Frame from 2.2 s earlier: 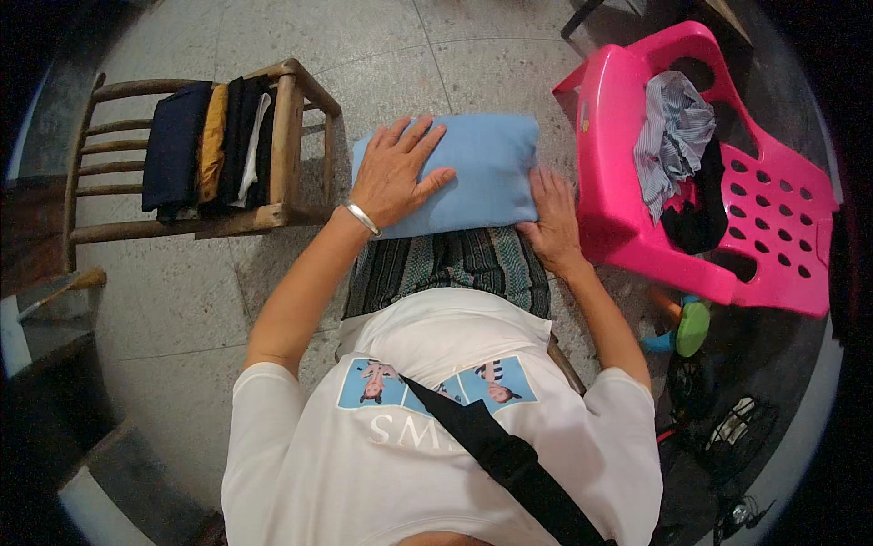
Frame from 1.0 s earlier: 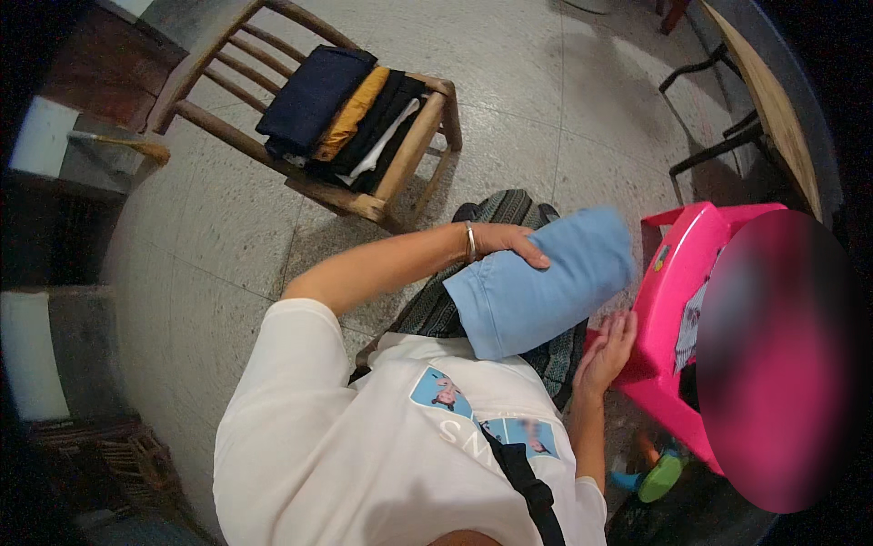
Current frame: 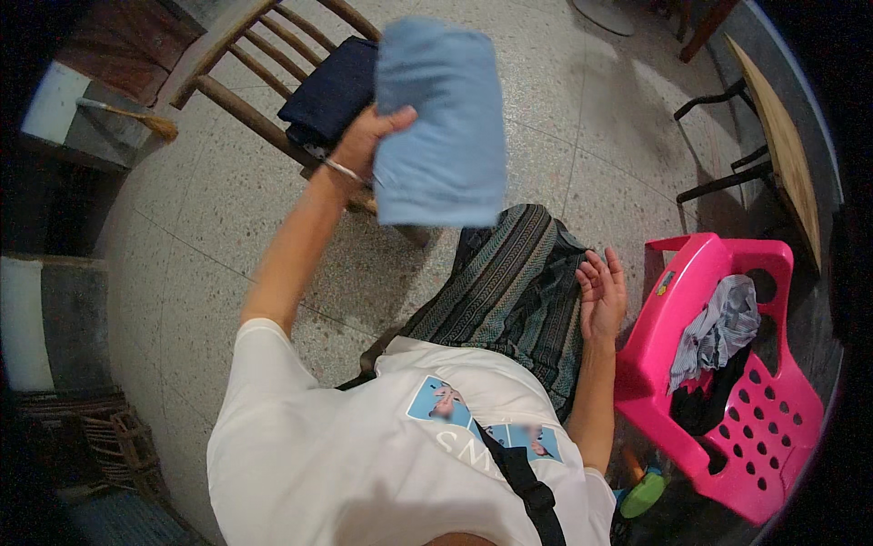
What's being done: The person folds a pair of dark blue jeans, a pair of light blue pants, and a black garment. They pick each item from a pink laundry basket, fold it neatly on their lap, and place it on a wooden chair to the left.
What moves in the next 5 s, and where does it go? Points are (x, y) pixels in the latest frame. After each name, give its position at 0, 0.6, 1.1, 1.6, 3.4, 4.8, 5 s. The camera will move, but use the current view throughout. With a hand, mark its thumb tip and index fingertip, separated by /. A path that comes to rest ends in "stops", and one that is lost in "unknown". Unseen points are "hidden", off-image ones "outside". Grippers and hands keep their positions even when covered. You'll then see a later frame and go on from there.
light blue folded pants: (439, 126) (323, 82) (321, 74) (333, 68) (312, 81) stops
black shirt: (707, 401) (707, 401) (707, 401) (707, 401) (707, 401) (674, 367) (651, 370)
blue-and-white striped shirt: (718, 328) (718, 328) (718, 328) (718, 328) (721, 327) (694, 327) (694, 327)
left hand: (413, 111)/(422, 106) (337, 73)/(343, 70) (333, 66)/(344, 71) (340, 64)/(327, 50) (522, 271)/(539, 252) (602, 314)/(615, 305) (586, 338)/(605, 327)
right hand: (607, 266)/(607, 249) (602, 269)/(605, 251) (599, 270)/(604, 251) (597, 268)/(603, 248) (694, 344)/(693, 346) (573, 404)/(579, 408) (512, 402)/(507, 384)

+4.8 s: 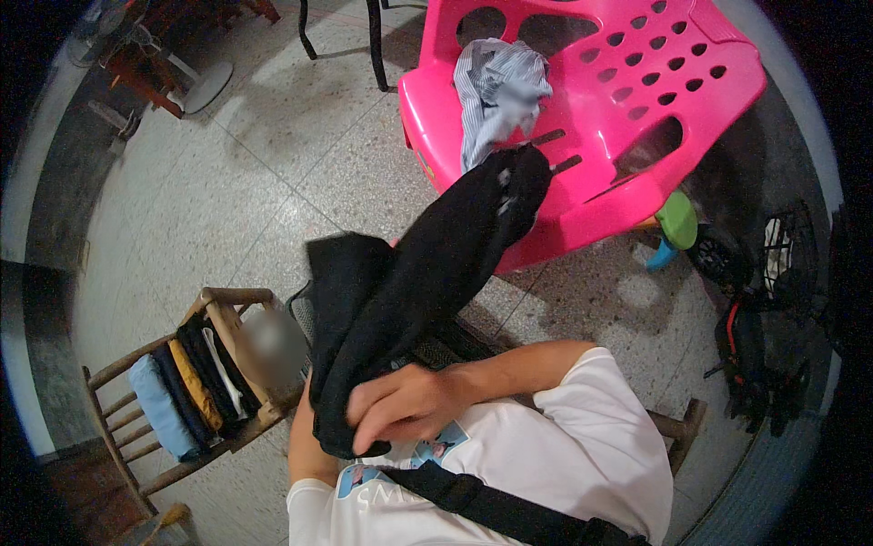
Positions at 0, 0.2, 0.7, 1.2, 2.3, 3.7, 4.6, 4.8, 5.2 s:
black shirt: (416, 287) (431, 296) (348, 392) (335, 371) (288, 386) (102, 417) (171, 297) (145, 332) (151, 371)
left hand: (387, 294)/(396, 264) (388, 336)/(395, 301) (260, 485)/(279, 483) (346, 423)/(345, 417) (293, 354)/(268, 324) unknown
right hand: (373, 439)/(362, 450) (373, 461)/(345, 466) (409, 354)/(392, 334) (363, 327)/(364, 286) (412, 428)/(398, 416) (144, 61)/(139, 63) (132, 111)/(147, 132) (87, 221)/(117, 176) (138, 231)/(118, 223)

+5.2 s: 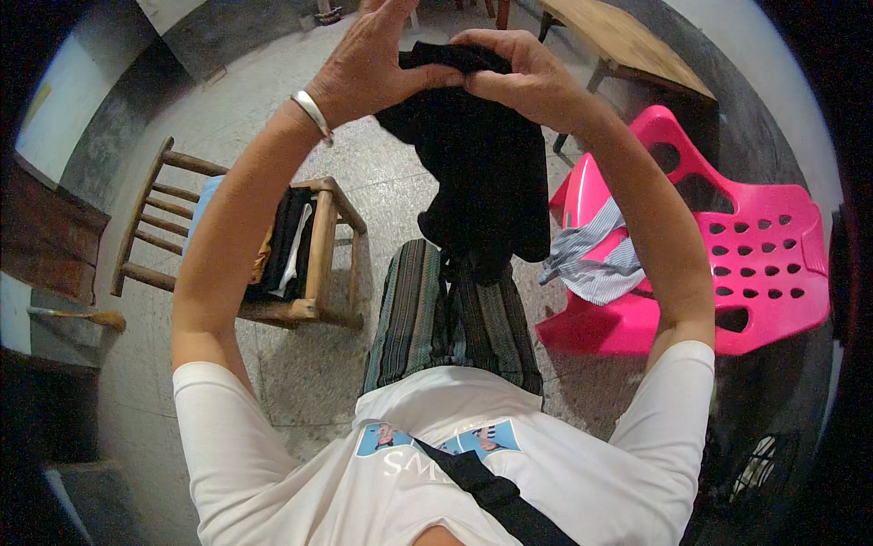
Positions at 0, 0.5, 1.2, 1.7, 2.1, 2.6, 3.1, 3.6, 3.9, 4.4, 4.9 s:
black shirt: (480, 157) (441, 146) (430, 145) (414, 134) (413, 117) (480, 108) (420, 251) (440, 302) (419, 321) (436, 304) (446, 300)
left hand: (455, 50)/(452, 1) (427, 52)/(426, 40) (441, 48)/(464, 28) (416, 27)/(424, 15) (359, 39)/(355, 17) outside (269, 162)/(285, 159) (326, 399)/(350, 357) (355, 378)/(364, 366) (301, 405)/(329, 402) (364, 381)/(378, 346)
right hand: (470, 86)/(442, 64) (505, 144)/(512, 122) (527, 122)/(515, 106) (456, 200)/(474, 158) (558, 92)/(560, 81) (628, 50)/(624, 35) (496, 353)/(474, 346) (336, 382)/(328, 368) (438, 303)/(432, 293) (522, 303)/(507, 308) (555, 311)/(549, 314)

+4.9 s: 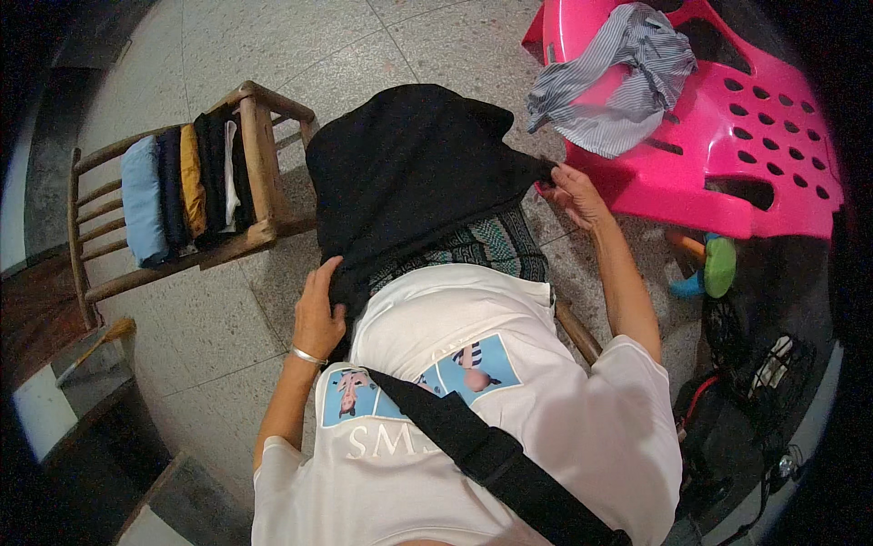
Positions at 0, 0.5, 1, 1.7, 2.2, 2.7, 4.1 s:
black shirt: (409, 177) (416, 220) (393, 208) (399, 208) (398, 206) (396, 209) (253, 114)
left hand: (337, 304)/(338, 259) (196, 359)/(203, 328) (248, 248)/(255, 237) (252, 260)/(259, 247) (252, 260)/(259, 246) (253, 260)/(257, 246) (153, 239)/(141, 192)
right hand: (553, 168)/(545, 172) (701, 127)/(692, 90) (485, 82)/(486, 73) (544, 171)/(543, 160) (497, 111)/(494, 110) (481, 106)/(476, 103) outside

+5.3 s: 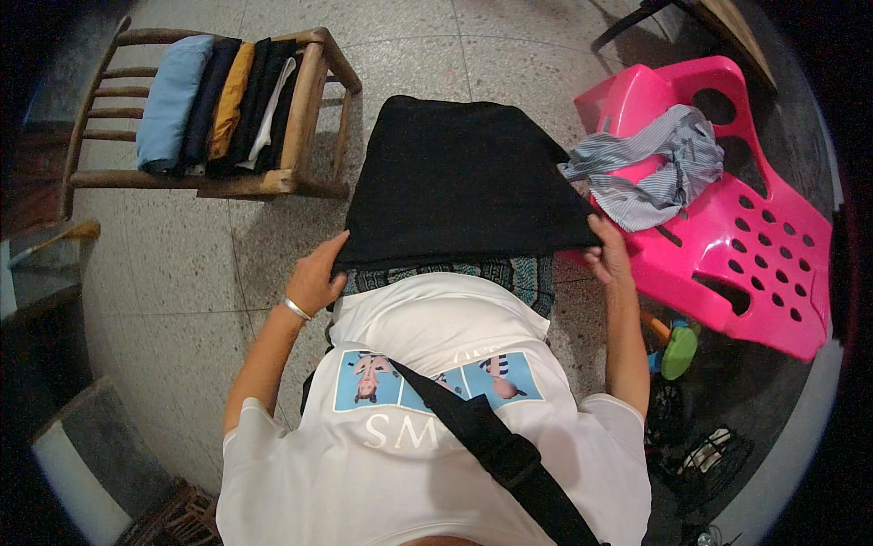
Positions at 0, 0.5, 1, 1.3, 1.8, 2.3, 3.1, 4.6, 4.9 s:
black shirt: (461, 184) (447, 198) (429, 205) (429, 199) (427, 190) (413, 192) (405, 190) (399, 170) (491, 175)
left hand: (344, 277)/(344, 229) (364, 309)/(396, 263) (358, 322)/(389, 270) (327, 309)/(353, 275) (313, 229)/(311, 193) (310, 225)/(312, 201) (312, 161)/(316, 133) (338, 149)/(336, 136) (490, 130)/(485, 70)
right hand: (593, 218)/(588, 213) (578, 256)/(579, 258) (519, 201)/(527, 160) (393, 308)/(354, 251) (404, 214)/(416, 205) (415, 194)/(431, 147) (417, 187)/(426, 172) (385, 176)/(402, 137) (413, 178)/(434, 137)

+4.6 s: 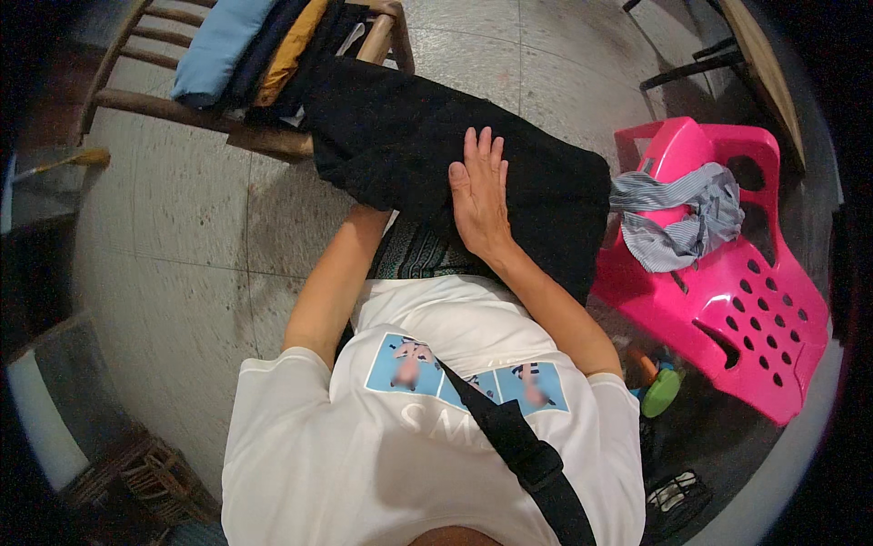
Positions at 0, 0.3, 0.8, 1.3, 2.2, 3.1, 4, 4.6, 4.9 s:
black shirt: (457, 164) (562, 194) (546, 200) (519, 190) (520, 200) (520, 204) (515, 203) (515, 206) (501, 204)
left hand: (395, 126)/(392, 113) (587, 156)/(589, 98) (476, 139)/(472, 134) (465, 149)/(456, 134) (458, 202)/(455, 149) (457, 244)/(511, 205) (453, 251)/(509, 235) (432, 184)/(418, 152) (445, 187)/(439, 160)
right hand: (451, 167)/(472, 132) (476, 175)/(506, 142) (486, 183)/(500, 150) (457, 222)/(465, 183) (594, 229)/(608, 206) (551, 272)/(596, 236) (601, 265)/(619, 235) (590, 221)/(608, 204) (573, 222)/(548, 218)

